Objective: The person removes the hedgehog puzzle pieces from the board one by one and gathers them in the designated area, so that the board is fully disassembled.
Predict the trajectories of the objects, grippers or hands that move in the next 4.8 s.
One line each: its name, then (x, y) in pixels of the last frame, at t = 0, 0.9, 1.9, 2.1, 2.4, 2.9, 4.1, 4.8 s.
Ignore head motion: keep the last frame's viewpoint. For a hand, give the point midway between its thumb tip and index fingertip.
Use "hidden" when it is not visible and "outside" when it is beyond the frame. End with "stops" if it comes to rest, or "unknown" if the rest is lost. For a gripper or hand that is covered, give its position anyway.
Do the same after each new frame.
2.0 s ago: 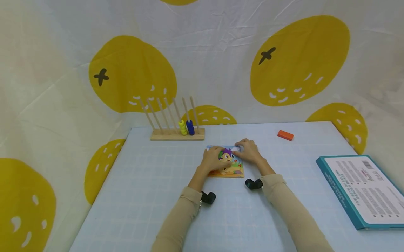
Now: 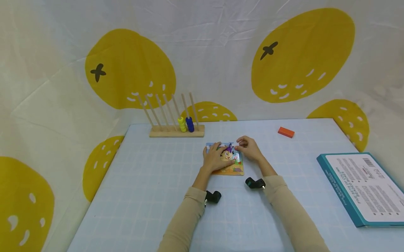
puzzle piece with cloud and pink butterfly: (234, 147) (234, 147) (249, 140) (268, 140) (281, 147) (287, 147) stops
right hand: (236, 145) (236, 144) (251, 140) (271, 137) (286, 143) (294, 146) (288, 147) (288, 143)

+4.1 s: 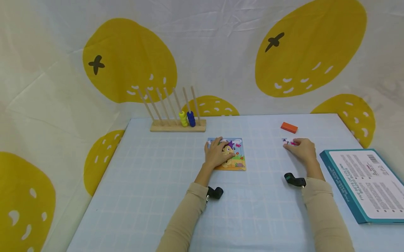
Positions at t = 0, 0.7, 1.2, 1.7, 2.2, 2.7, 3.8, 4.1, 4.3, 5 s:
right hand: (291, 143) (291, 139) (241, 143) (235, 152) (237, 153) (228, 145) (226, 145) stops

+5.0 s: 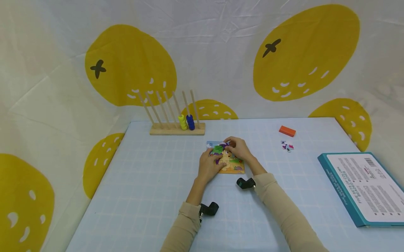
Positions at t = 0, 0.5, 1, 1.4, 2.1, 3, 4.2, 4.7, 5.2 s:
puzzle piece with purple spikes and green leaves: (224, 146) (224, 145) (239, 141) (267, 144) (268, 145) stops
right hand: (224, 145) (225, 146) (241, 139) (270, 141) (270, 146) (272, 146) (216, 146) stops

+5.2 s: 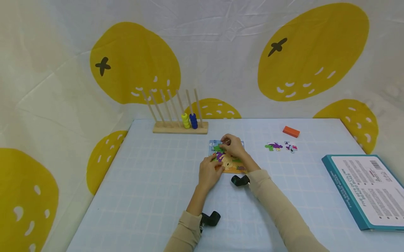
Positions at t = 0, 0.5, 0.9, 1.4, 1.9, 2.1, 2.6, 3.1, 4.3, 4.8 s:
puzzle piece with blue sky and treetop: (217, 145) (232, 140) (258, 143) stops
right hand: (220, 144) (235, 137) (262, 139) (260, 141) (257, 144) (258, 144) (257, 143) (237, 151) (239, 156) (239, 156)

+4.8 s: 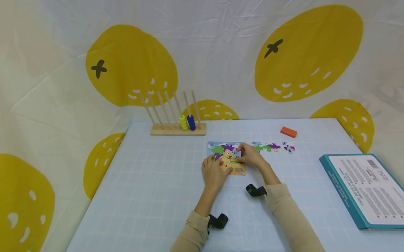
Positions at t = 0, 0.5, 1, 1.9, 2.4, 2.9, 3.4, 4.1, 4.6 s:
puzzle piece with red flower and snout: (236, 155) (236, 155) (235, 154) (279, 154) (294, 162) stops
right hand: (237, 157) (237, 158) (238, 155) (287, 150) (302, 160) (295, 162) (295, 160) (273, 151) (229, 150)

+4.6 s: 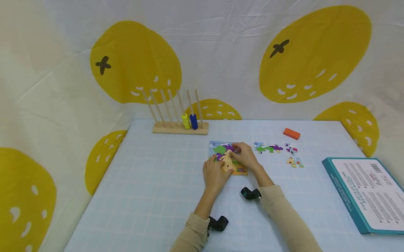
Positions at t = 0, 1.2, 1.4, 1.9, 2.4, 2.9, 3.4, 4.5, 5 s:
puzzle piece with hedgehog face: (227, 157) (227, 155) (227, 154) (229, 153) (236, 147) (256, 149) (280, 157) (278, 161) (277, 161)
right hand: (231, 150) (225, 155) (225, 155) (225, 153) (232, 146) (255, 145) (281, 154) (280, 166) (280, 165)

